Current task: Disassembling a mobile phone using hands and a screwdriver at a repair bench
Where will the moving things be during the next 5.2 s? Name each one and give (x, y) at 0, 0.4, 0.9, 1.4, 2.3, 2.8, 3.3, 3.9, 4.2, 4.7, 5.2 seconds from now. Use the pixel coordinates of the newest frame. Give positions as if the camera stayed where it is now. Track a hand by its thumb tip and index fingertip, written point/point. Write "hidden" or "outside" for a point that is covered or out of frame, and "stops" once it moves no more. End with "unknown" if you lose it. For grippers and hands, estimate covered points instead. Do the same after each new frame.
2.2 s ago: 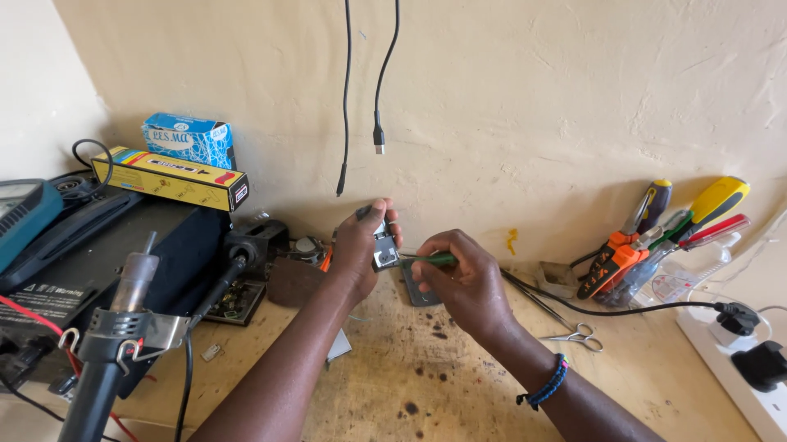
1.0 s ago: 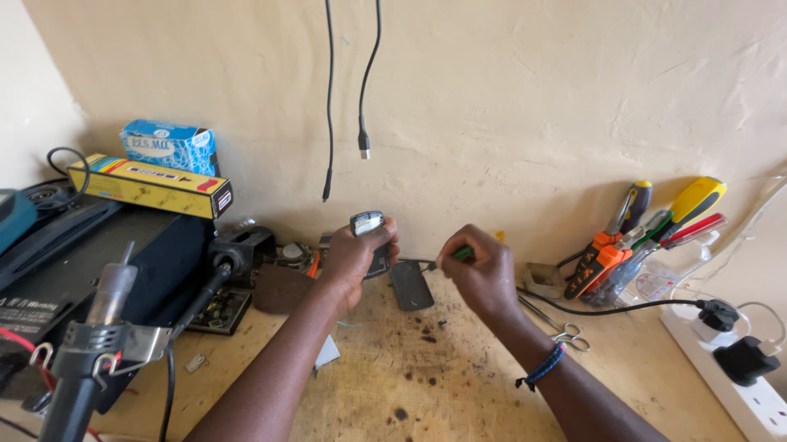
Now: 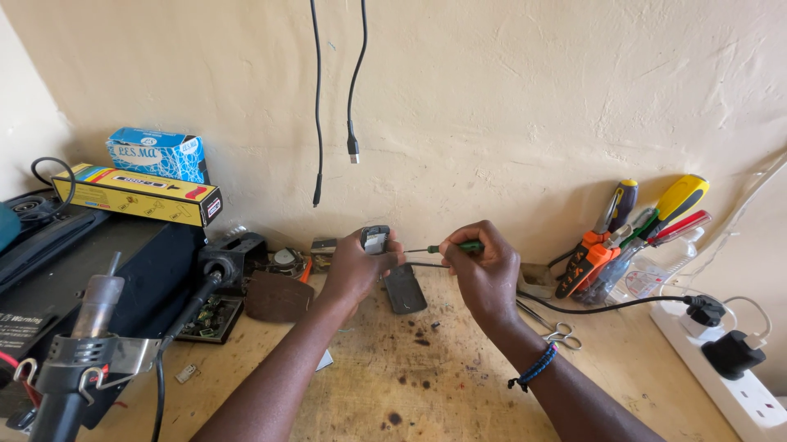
black keypad mobile phone: (376, 249) (375, 249) (374, 249) (374, 249) (373, 248) (361, 246) (362, 247) (355, 247) (357, 246) (353, 231) (357, 242)
small green screwdriver: (449, 248) (446, 250) (445, 250) (445, 251) (450, 248) (429, 264) (430, 267) (411, 268) (408, 263) (419, 246) (410, 257)
left hand: (406, 258)/(396, 238) (401, 261)/(394, 239) (401, 259)/(393, 236) (399, 260)/(396, 238) (402, 255)/(393, 235) (378, 226)/(376, 217) (379, 225)/(377, 217) (374, 225)/(371, 220) (375, 226)/(373, 222) (371, 210)/(369, 209) (375, 224)/(372, 221)
right hand: (445, 245)/(452, 244) (443, 246)/(451, 245) (443, 246)/(451, 245) (444, 247)/(452, 245) (446, 250)/(457, 245) (423, 261)/(430, 268) (420, 261)/(423, 269) (406, 270)/(404, 268) (401, 266)/(402, 249) (412, 241)/(408, 238) (412, 261)/(409, 234)

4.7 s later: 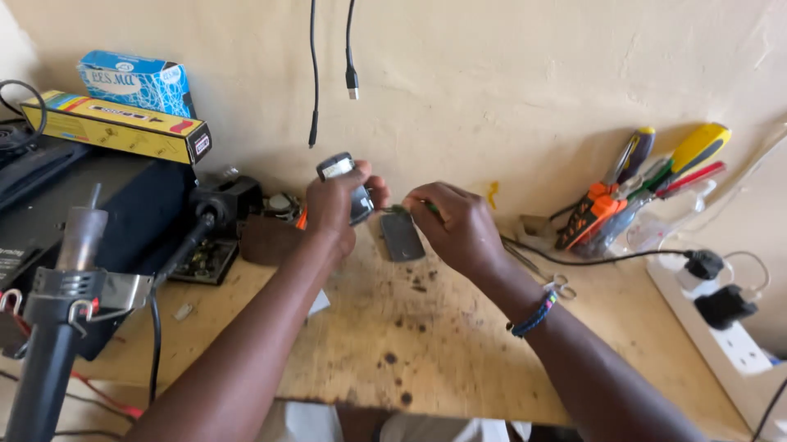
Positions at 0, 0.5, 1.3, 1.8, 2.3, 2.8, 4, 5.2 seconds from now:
black keypad mobile phone: (348, 189) (353, 201) (359, 205) (361, 205) (357, 203) (358, 206) (349, 196) (355, 201)
left hand: (367, 166)/(365, 165) (371, 181)/(368, 179) (378, 184)/(376, 181) (380, 185)/(378, 181) (375, 182)/(374, 181) (373, 184)/(372, 183) (369, 184)/(369, 185) (348, 154)/(365, 179)
right hand: (411, 200)/(406, 196) (410, 221)/(408, 192) (414, 214)/(414, 198) (409, 211)/(416, 193) (416, 218)/(412, 193) (415, 207)/(415, 203) (414, 244)/(429, 250) (417, 214)/(422, 202)

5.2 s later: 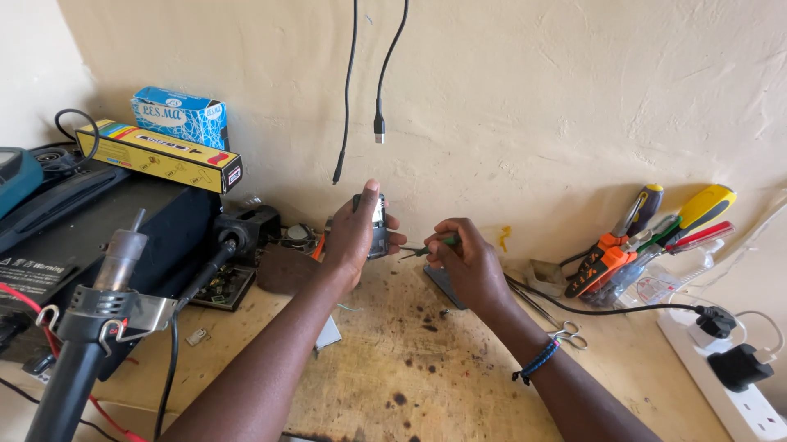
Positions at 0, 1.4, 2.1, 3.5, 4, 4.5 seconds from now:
black keypad mobile phone: (375, 226) (381, 229) (383, 229) (391, 235) stops
small green screwdriver: (434, 246) (468, 227) (466, 228) (455, 237) (452, 242) (444, 244)
left hand: (373, 181)/(386, 205) (414, 235)/(401, 209) (416, 237)/(404, 211) (423, 248)/(415, 210) (421, 248)/(413, 211) (418, 246)/(408, 209)
right hand: (434, 242)/(439, 231) (487, 220)/(491, 219) (477, 225)/(485, 221) (456, 237)/(461, 236) (449, 242)/(452, 240) (438, 244)/(441, 240)

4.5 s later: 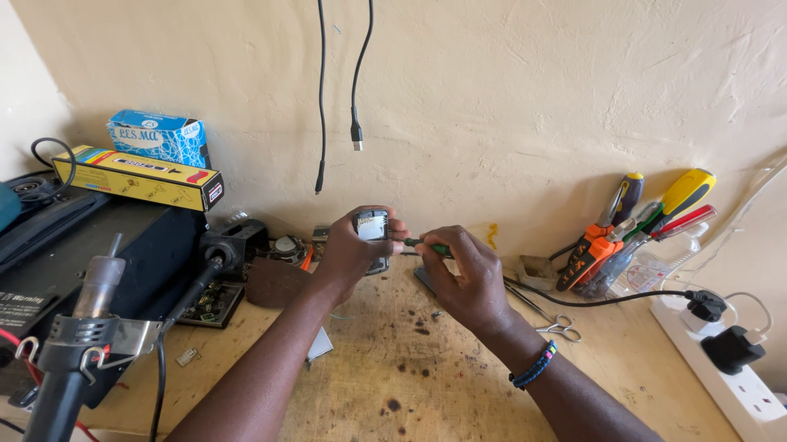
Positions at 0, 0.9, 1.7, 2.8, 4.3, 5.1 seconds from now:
black keypad mobile phone: (373, 239) (371, 241) (370, 239) (377, 245) (392, 234) (394, 235)
small green screwdriver: (427, 246) (418, 240) (420, 235) (426, 237) (406, 329) (406, 329)
dark grey phone back cover: (429, 282) (429, 282) (429, 282) (429, 282) (438, 288) (447, 232)
left hand: (404, 249)/(393, 213) (401, 253)/(391, 214) (402, 250)/(390, 211) (387, 219)/(394, 211) (394, 220)/(376, 208) (394, 236)/(385, 226)
right hand: (421, 246)/(424, 242) (423, 238)/(418, 226) (424, 243)/(424, 207) (425, 239)/(426, 215) (426, 271)/(424, 266) (447, 253)/(449, 239)

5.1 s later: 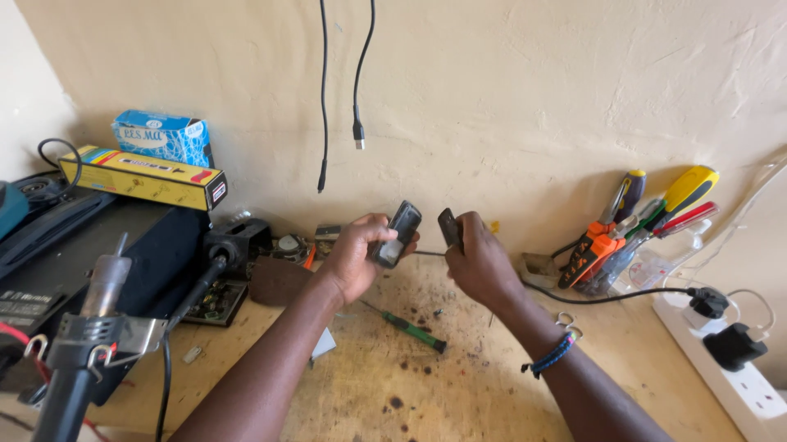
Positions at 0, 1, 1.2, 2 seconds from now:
black keypad mobile phone: (397, 235) (409, 244) (406, 250) (431, 286)
dark grey phone back cover: (450, 232) (416, 244) (413, 248) hidden
left hand: (397, 236)/(387, 226) (422, 258)/(402, 208) (421, 243)/(402, 212) (409, 230)/(420, 234)
right hand: (450, 252)/(452, 238) (425, 248)/(407, 226) (409, 272)/(400, 237) (452, 232)/(434, 218)

